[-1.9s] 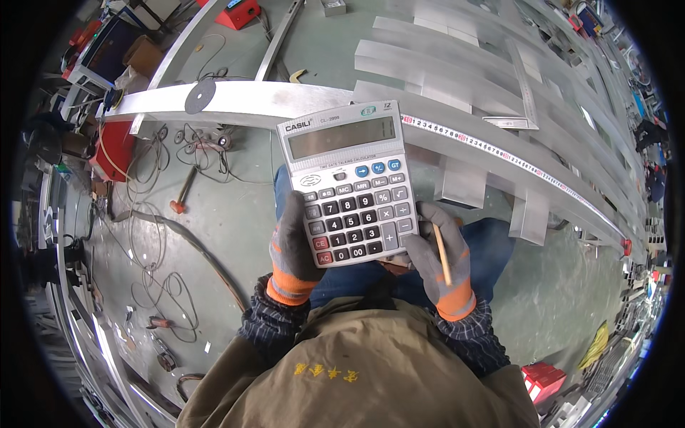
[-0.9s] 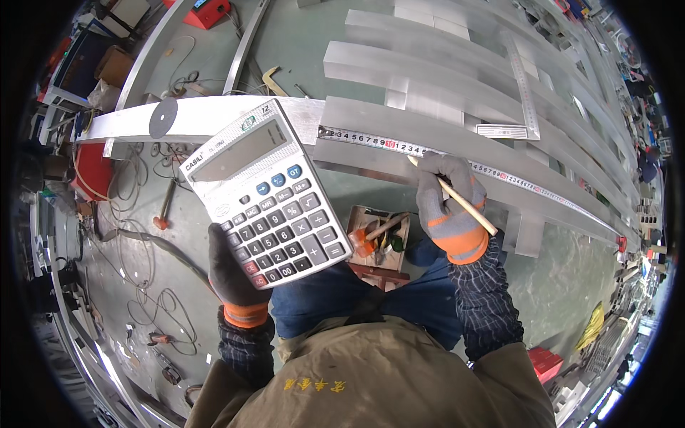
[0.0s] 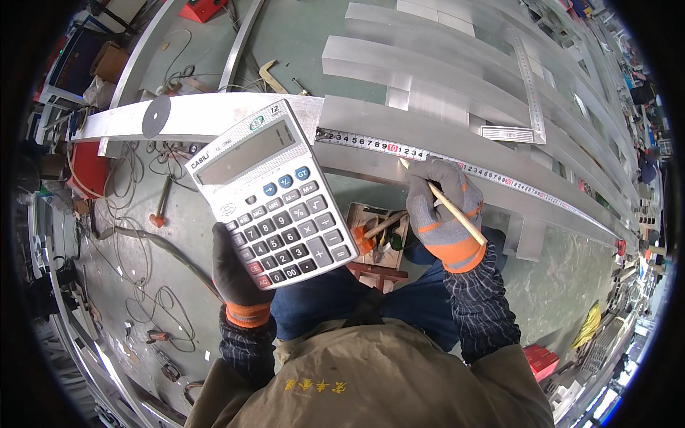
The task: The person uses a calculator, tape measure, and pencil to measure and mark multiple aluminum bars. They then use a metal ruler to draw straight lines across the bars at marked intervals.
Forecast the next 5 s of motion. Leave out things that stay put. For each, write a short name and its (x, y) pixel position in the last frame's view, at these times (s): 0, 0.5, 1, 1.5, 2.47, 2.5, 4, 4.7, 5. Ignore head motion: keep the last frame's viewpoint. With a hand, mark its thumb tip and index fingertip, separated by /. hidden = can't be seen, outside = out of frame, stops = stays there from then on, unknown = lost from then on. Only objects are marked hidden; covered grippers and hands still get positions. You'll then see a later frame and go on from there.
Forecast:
silver desktop calculator: (272, 197) (272, 197) (283, 198) (296, 198) (313, 218) (312, 216) (302, 205) (303, 203) (329, 197)
wooden pencil: (444, 201) (447, 201) (448, 200) (435, 277) (506, 255) (506, 252) (469, 210) (486, 220) (463, 270)
right hand: (413, 188)/(418, 171) (414, 190)/(417, 176) (420, 185)/(420, 172) (405, 256)/(404, 224) (497, 237)/(486, 219) (498, 232)/(491, 215) (442, 195)/(450, 182) (463, 197)/(467, 184) (434, 245)/(428, 225)

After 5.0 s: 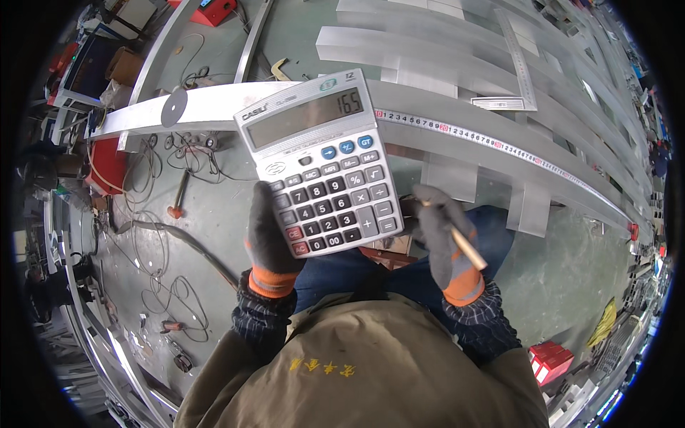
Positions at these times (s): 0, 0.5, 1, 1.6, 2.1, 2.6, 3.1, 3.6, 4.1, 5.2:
silver desktop calculator: (323, 166) (340, 185) (324, 188) (316, 181) (315, 179) (316, 178) (316, 179) (350, 178) (352, 188) (345, 180)
wooden pencil: (457, 235) (448, 255) (513, 216) (492, 182) (492, 182) (493, 180) (504, 179) (457, 254) (499, 245) (511, 189)
left hand: (254, 189)/(288, 170) (284, 208)/(308, 190) (261, 209)/(293, 192) (250, 203)/(288, 183) (248, 201)/(286, 180) (249, 200)/(287, 179) (248, 203)/(284, 179) (284, 193)/(322, 179) (289, 204)/(323, 190) (276, 202)/(307, 183)
right hand: (425, 209)/(420, 192) (419, 239)/(421, 211) (501, 194)/(492, 173) (466, 168)/(468, 153) (466, 169)/(469, 155) (463, 172)/(467, 158) (478, 158)/(479, 150) (418, 238)/(418, 213) (494, 229)/(473, 211) (489, 173)/(495, 161)

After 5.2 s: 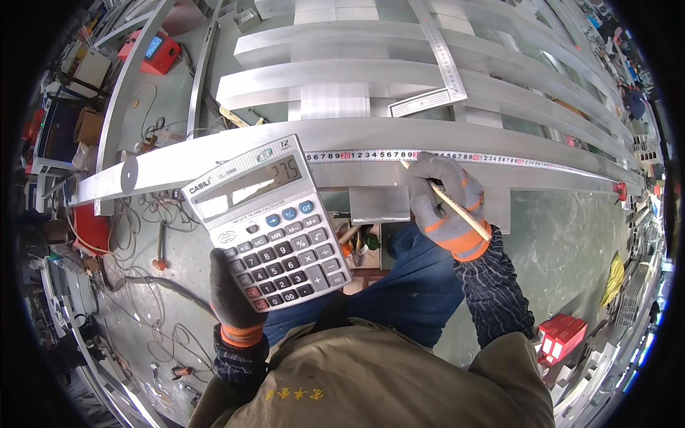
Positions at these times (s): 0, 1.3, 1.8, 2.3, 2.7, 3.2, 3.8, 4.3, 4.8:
silver desktop calculator: (271, 225) (272, 225) (268, 225) (297, 229) (311, 225) (304, 223) stops
wooden pencil: (446, 199) (448, 197) (476, 224) (405, 290) (462, 262) (492, 209) (469, 198) stops
left hand: (211, 259)/(238, 234) (210, 256)/(240, 233) (207, 256)/(239, 231) (242, 252)/(276, 236) (251, 245)/(284, 227) (246, 260)/(274, 230) stops
right hand: (418, 186)/(419, 173) (425, 182)/(419, 173) (450, 200)/(439, 183) (363, 284)/(359, 265) (455, 250)/(425, 229) (469, 194)/(470, 182) (442, 190)/(444, 176) (435, 192)/(438, 178) (439, 188)/(441, 177)

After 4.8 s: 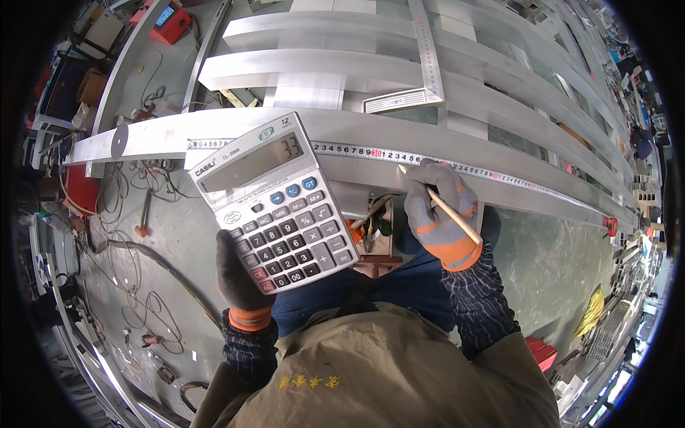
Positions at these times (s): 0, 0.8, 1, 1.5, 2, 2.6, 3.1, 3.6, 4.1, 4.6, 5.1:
silver desktop calculator: (276, 205) (318, 207) (325, 211) (323, 214) (312, 210) hidden hidden hidden (315, 204) (322, 221) (287, 247)
wooden pencil: (441, 203) (424, 267) (436, 279) (505, 261) (483, 224) (471, 214) (467, 213) (469, 210) (487, 267) (429, 284) (389, 290)
left hand: (217, 237)/(245, 213) (256, 232)/(294, 210) (271, 243)/(298, 216) (260, 235)/(293, 217) (248, 236)/(280, 215) unknown
right hand: (414, 191)/(417, 180) (383, 260)/(383, 231) (408, 265)/(410, 235) (492, 242)/(488, 222) (459, 203)/(466, 196) (446, 201)/(453, 189) (443, 201)/(448, 190) (443, 201)/(449, 189) (461, 236)/(452, 213) (390, 281)/(377, 258) (360, 293)/(349, 278)

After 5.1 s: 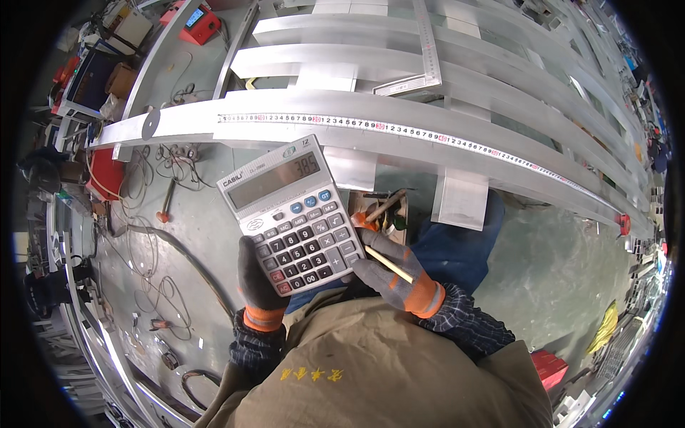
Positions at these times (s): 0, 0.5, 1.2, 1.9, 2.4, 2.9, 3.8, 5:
silver desktop calculator: (294, 216) (323, 185) (335, 191) (319, 190) (317, 191) (317, 191) (323, 186) (354, 183)
wooden pencil: (389, 264) (424, 247) (488, 239) (494, 192) (502, 192) (496, 191) (513, 184) (487, 245)
left hand: (242, 240)/(270, 222) (266, 202)/(301, 189) (271, 203)/(306, 190) (254, 213)/(285, 192) (254, 211)/(286, 192) (253, 211)/(284, 194) (258, 208)/(290, 189) (286, 196)/(320, 181)
right hand: (360, 266)/(349, 249) (383, 240)/(374, 220) (476, 223)/(460, 205) (471, 173)/(476, 164) (482, 177)/(483, 163) (474, 177)/(478, 162) (490, 173)/(487, 165) (485, 229)/(458, 216)

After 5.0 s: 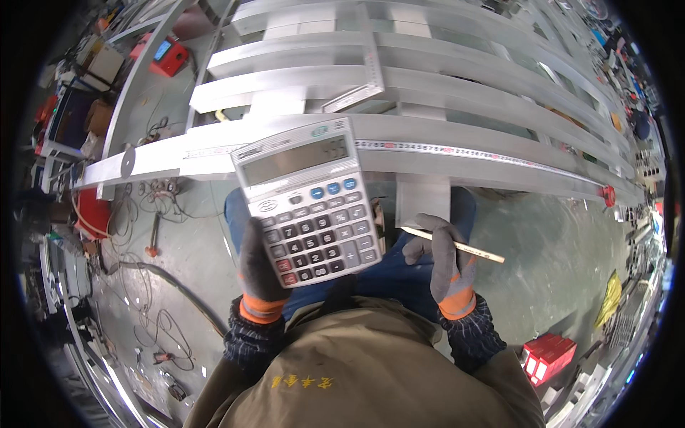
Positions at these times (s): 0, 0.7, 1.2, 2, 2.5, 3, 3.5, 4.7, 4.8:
silver desktop calculator: (309, 202) (301, 204) (301, 202) (305, 202) (301, 205) (327, 203) (336, 216) (351, 98) (352, 98)
wooden pencil: (452, 244) (488, 191) (482, 188) (483, 186) (504, 191) (424, 268) (443, 271) (502, 166) (503, 166)
left hand: (247, 223)/(278, 205) (240, 227)/(270, 206) (240, 223)/(271, 204) (245, 220)/(276, 202) (239, 227)/(269, 208) (265, 218)/(302, 202) (274, 233)/(307, 216) (310, 117)/(313, 102) (315, 121)/(313, 101)
right hand: (445, 229)/(418, 220) (467, 176)/(468, 167) (458, 177)/(461, 166) (460, 176)/(461, 167) (482, 177)/(479, 168) (396, 254)/(386, 234) (418, 250)/(410, 227) (491, 160)/(488, 145) (492, 159)/(488, 144)

